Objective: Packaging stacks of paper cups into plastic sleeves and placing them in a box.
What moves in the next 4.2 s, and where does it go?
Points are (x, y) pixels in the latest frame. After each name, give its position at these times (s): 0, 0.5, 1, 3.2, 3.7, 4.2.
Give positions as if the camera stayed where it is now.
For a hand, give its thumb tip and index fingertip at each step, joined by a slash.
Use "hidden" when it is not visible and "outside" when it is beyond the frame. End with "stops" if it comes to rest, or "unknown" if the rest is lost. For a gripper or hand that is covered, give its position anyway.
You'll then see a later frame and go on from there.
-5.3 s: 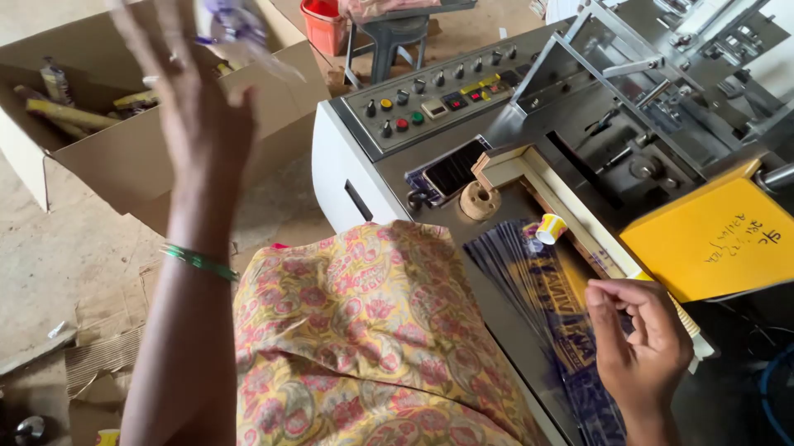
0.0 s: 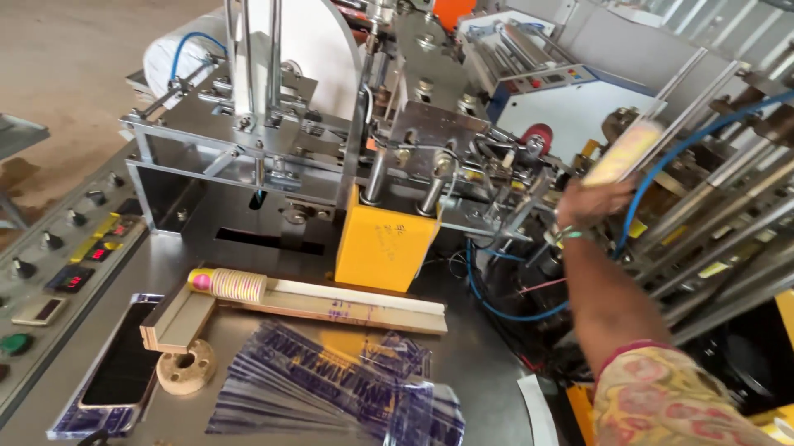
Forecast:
long stack of yellow paper cups: (623, 156) (517, 214) (402, 276) (246, 368) (246, 368) (324, 302)

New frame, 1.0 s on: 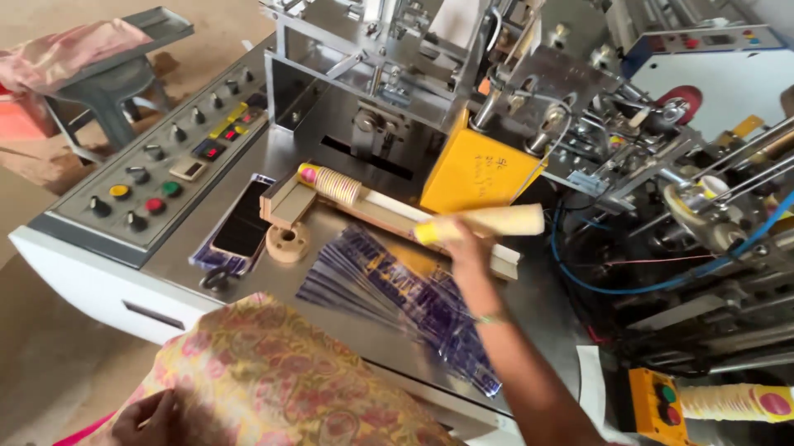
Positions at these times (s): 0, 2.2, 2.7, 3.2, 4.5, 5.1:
long stack of yellow paper cups: (481, 224) (359, 245) (359, 245) (402, 229) (345, 253) (345, 253)
clear plastic sleeve with purple print: hidden hidden hidden hidden (364, 315) (406, 266)
left hand: (168, 394)/(167, 397) outside/(294, 406) (263, 400)/(257, 392) (176, 412)/(179, 410) (371, 366)/(343, 319) (284, 345)/(297, 346)
right hand: (450, 233)/(452, 221) outside (232, 439)/(213, 428) (431, 252)/(458, 244) (397, 299)/(389, 292) (511, 199)/(516, 199)

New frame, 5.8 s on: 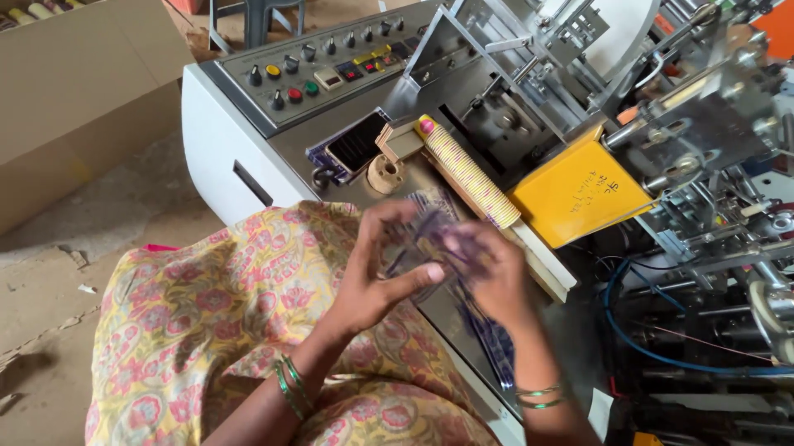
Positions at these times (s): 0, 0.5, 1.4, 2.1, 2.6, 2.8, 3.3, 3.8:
clear plastic sleeve with purple print: (434, 248) (517, 220) (443, 272) (430, 273) (428, 275) (422, 273) (418, 265) (429, 261)
left hand: (430, 263)/(423, 253) (378, 240)/(382, 239) (407, 278)/(411, 268) (411, 257)/(392, 272) (423, 277)/(397, 271) (421, 278)/(396, 268) (403, 264)/(386, 266) (390, 258)/(393, 246)
right hand: (449, 257)/(453, 234) (682, 212)/(700, 212) (435, 264)/(435, 219) (420, 250)/(417, 244) (423, 257)/(424, 262) (414, 264)/(415, 265) (432, 254)/(435, 255) (415, 261)/(420, 270)

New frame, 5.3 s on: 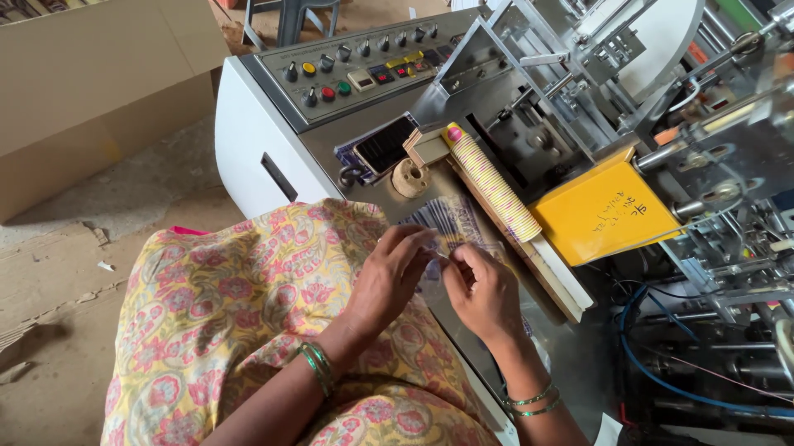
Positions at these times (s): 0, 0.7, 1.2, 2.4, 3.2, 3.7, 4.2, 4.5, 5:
clear plastic sleeve with purple print: (447, 256) (452, 259) (375, 235) hidden (353, 241) (363, 234) stops
left hand: (427, 256)/(434, 235) (397, 237)/(398, 228) (299, 202)/(307, 211) unknown
right hand: (447, 262)/(453, 264) (423, 295)/(427, 294) (366, 314)/(368, 326) unknown

